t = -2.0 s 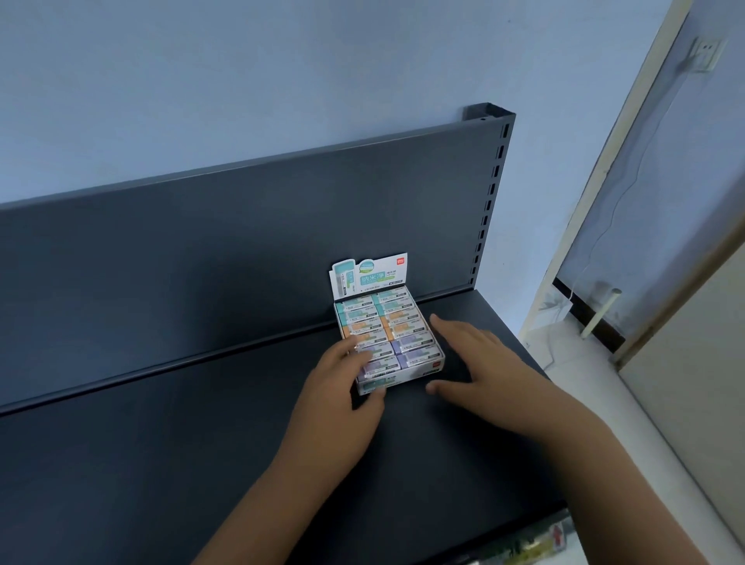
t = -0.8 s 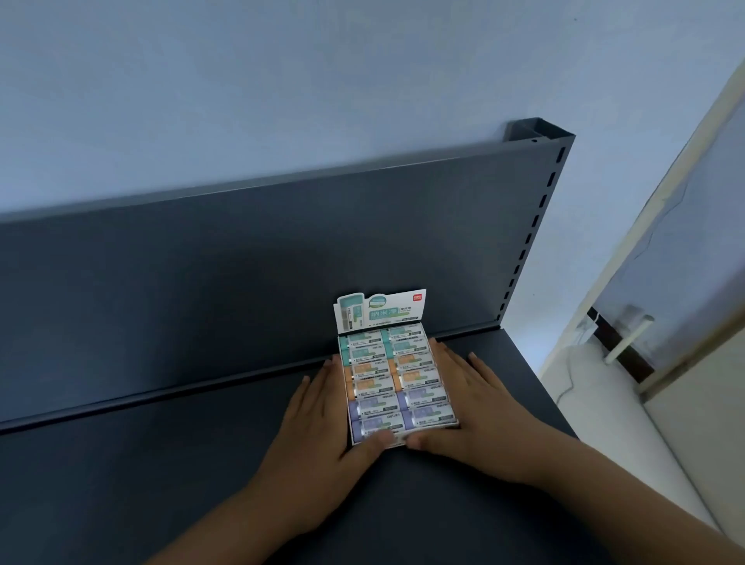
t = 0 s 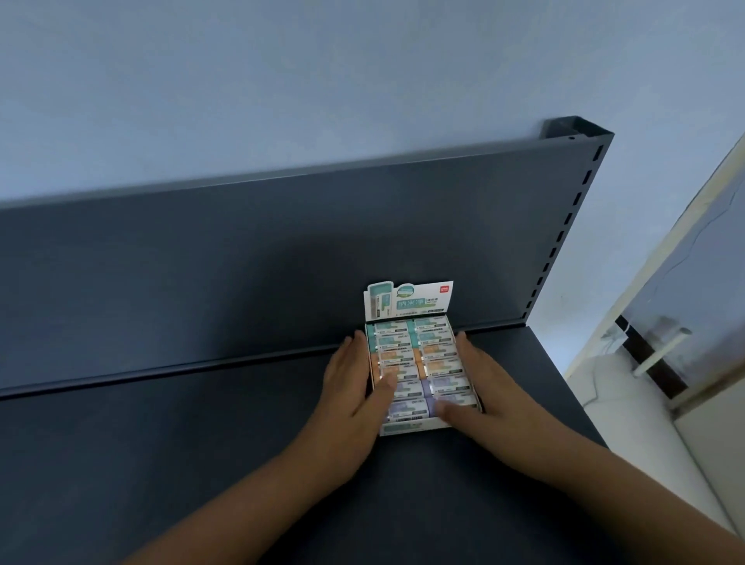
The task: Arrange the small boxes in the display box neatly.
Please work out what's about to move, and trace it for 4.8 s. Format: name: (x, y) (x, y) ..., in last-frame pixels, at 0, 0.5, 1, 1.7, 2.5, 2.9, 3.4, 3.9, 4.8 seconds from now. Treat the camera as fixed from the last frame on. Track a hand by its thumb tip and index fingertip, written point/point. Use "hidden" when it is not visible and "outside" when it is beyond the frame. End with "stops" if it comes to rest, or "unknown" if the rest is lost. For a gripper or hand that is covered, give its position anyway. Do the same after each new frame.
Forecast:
left hand: (394, 371)/(402, 337) (403, 418)/(384, 351) (403, 424)/(371, 350) (404, 421)/(368, 349) (395, 421)/(367, 352) (398, 419)/(368, 350) (412, 428)/(390, 351) (425, 404)/(403, 339) (412, 375)/(400, 321)
right hand: (434, 397)/(432, 334) (450, 413)/(452, 344) (448, 415)/(457, 345) (447, 413)/(457, 344) (452, 410)/(454, 346) (451, 409)/(456, 347) (444, 420)/(449, 346) (432, 403)/(433, 335) (428, 371)/(426, 319)

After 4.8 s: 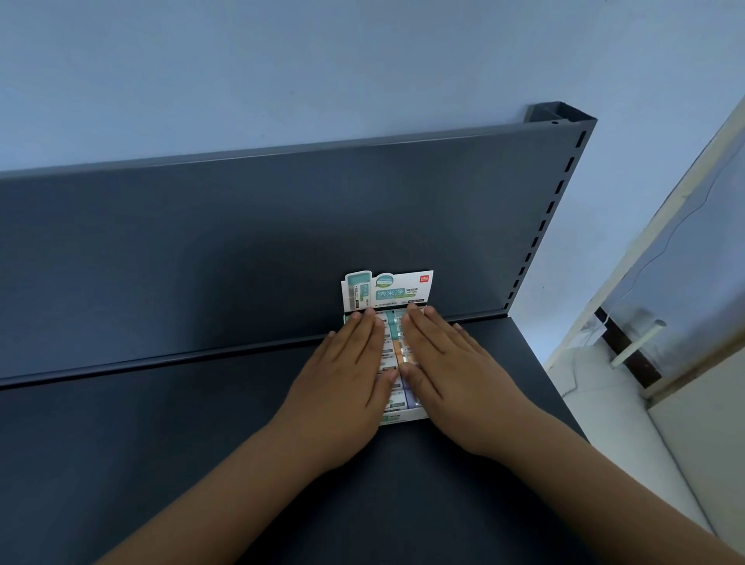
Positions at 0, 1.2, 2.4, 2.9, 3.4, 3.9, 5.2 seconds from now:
left hand: (392, 366)/(380, 311) (406, 412)/(370, 332) (363, 337)/(382, 318) (365, 359)/(377, 317) (408, 420)/(369, 335) (399, 416)/(350, 326) (403, 424)/(359, 326)
right hand: (409, 361)/(407, 309) (413, 407)/(444, 314) (414, 358)/(404, 314) (416, 350)/(402, 311) (393, 434)/(413, 326) (409, 414)/(432, 330) (404, 424)/(424, 329)

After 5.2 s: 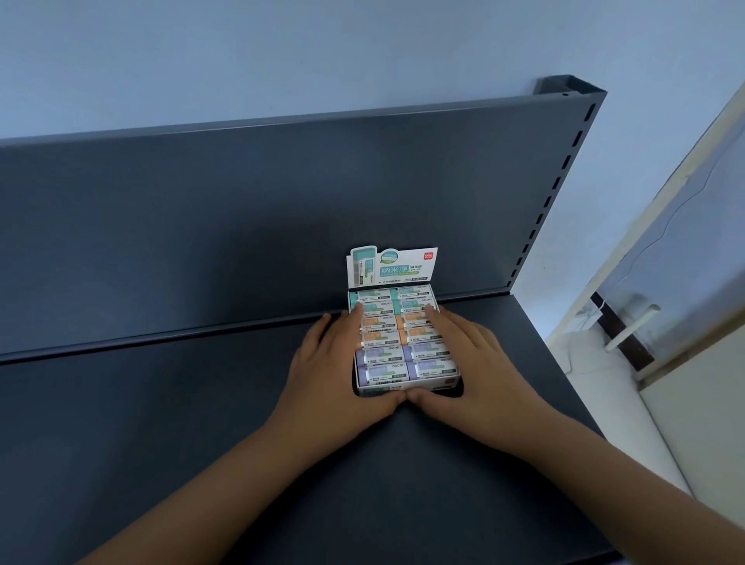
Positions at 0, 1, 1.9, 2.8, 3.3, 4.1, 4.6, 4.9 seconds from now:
left hand: (411, 393)/(367, 300) (400, 354)/(367, 286) (405, 397)/(360, 295) (370, 299)/(379, 288) (391, 350)/(385, 307) (390, 382)/(358, 319) (393, 354)/(371, 299) (392, 334)/(379, 289)
right hand: (412, 394)/(431, 303) (416, 326)/(418, 285) (414, 401)/(429, 292) (410, 325)/(408, 289) (414, 359)/(410, 304) (436, 378)/(445, 315) (429, 356)/(439, 294) (410, 334)/(413, 286)

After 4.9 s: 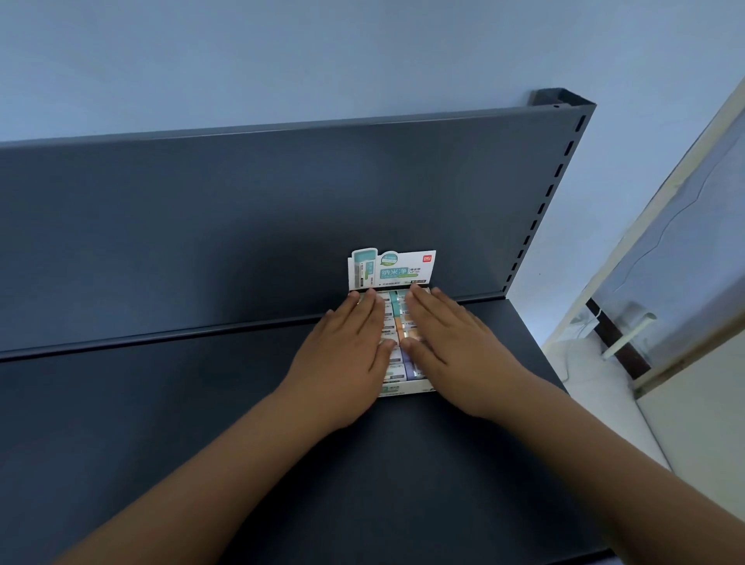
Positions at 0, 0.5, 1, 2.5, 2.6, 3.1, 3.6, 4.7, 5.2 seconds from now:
left hand: (389, 335)/(378, 292) (385, 335)/(379, 290) (401, 390)/(358, 301) (391, 354)/(379, 298) (390, 358)/(385, 316) (385, 340)/(387, 299) (394, 333)/(380, 306) (389, 315)/(364, 286) (386, 384)/(357, 318)
right hand: (407, 336)/(411, 289) (403, 337)/(411, 291) (418, 388)/(431, 306) (408, 367)/(417, 301) (415, 373)/(415, 314) (418, 352)/(421, 299) (403, 324)/(410, 289) (410, 320)/(422, 286) (425, 388)/(430, 306)

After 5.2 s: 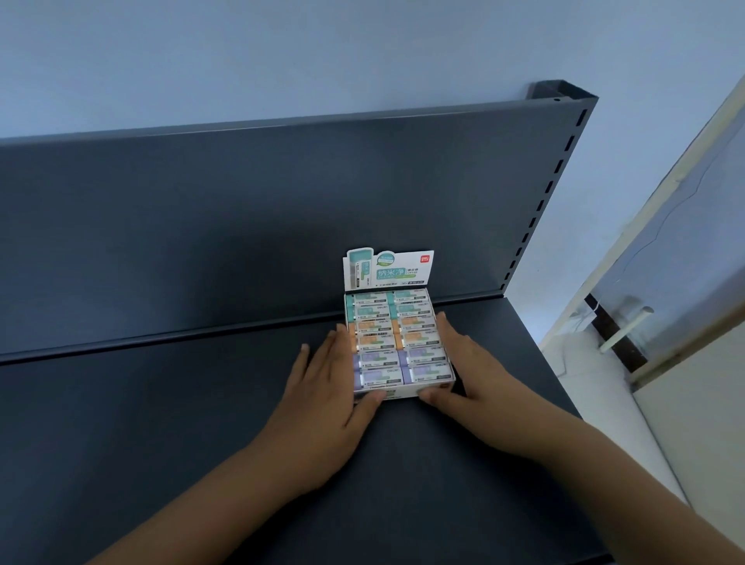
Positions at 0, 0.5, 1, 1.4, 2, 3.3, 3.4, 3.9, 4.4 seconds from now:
left hand: (382, 388)/(352, 320) (383, 390)/(352, 320) (385, 394)/(368, 327) (388, 394)/(366, 326) (411, 387)/(373, 316) (390, 382)/(354, 321) (389, 382)/(353, 320) (393, 356)/(366, 298) (388, 346)/(368, 297)
right hand: (421, 391)/(427, 307) (420, 390)/(438, 306) (421, 388)/(414, 318) (415, 392)/(417, 314) (399, 396)/(420, 291) (427, 386)/(432, 312) (428, 384)/(436, 312) (408, 351)/(421, 293) (408, 365)/(410, 320)

